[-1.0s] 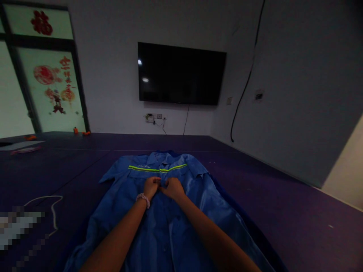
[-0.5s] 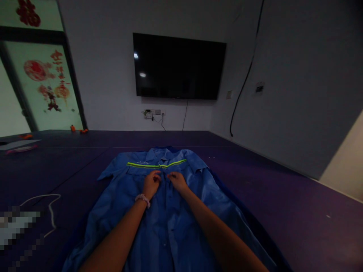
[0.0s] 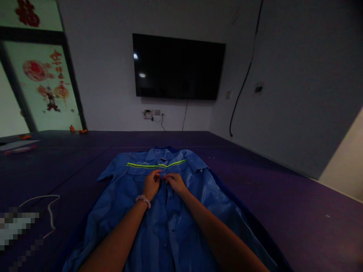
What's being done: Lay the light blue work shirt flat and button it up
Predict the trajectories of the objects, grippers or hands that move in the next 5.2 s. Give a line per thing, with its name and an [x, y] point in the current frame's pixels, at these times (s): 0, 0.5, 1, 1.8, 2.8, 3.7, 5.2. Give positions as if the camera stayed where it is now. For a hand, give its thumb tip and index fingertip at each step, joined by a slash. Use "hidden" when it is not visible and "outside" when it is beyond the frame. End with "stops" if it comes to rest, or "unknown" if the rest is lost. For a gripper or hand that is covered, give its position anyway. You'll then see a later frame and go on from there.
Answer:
left hand: [159, 179]/[163, 172] [159, 178]/[163, 172] [160, 179]/[164, 173] [160, 178]/[162, 173] [160, 178]/[158, 172] [163, 178]/[161, 173] [162, 203]/[164, 203]
right hand: [166, 177]/[162, 180] [164, 177]/[164, 179] [163, 177]/[163, 179] [165, 178]/[164, 179] [163, 180]/[163, 181] [168, 177]/[166, 178] [170, 199]/[168, 202]

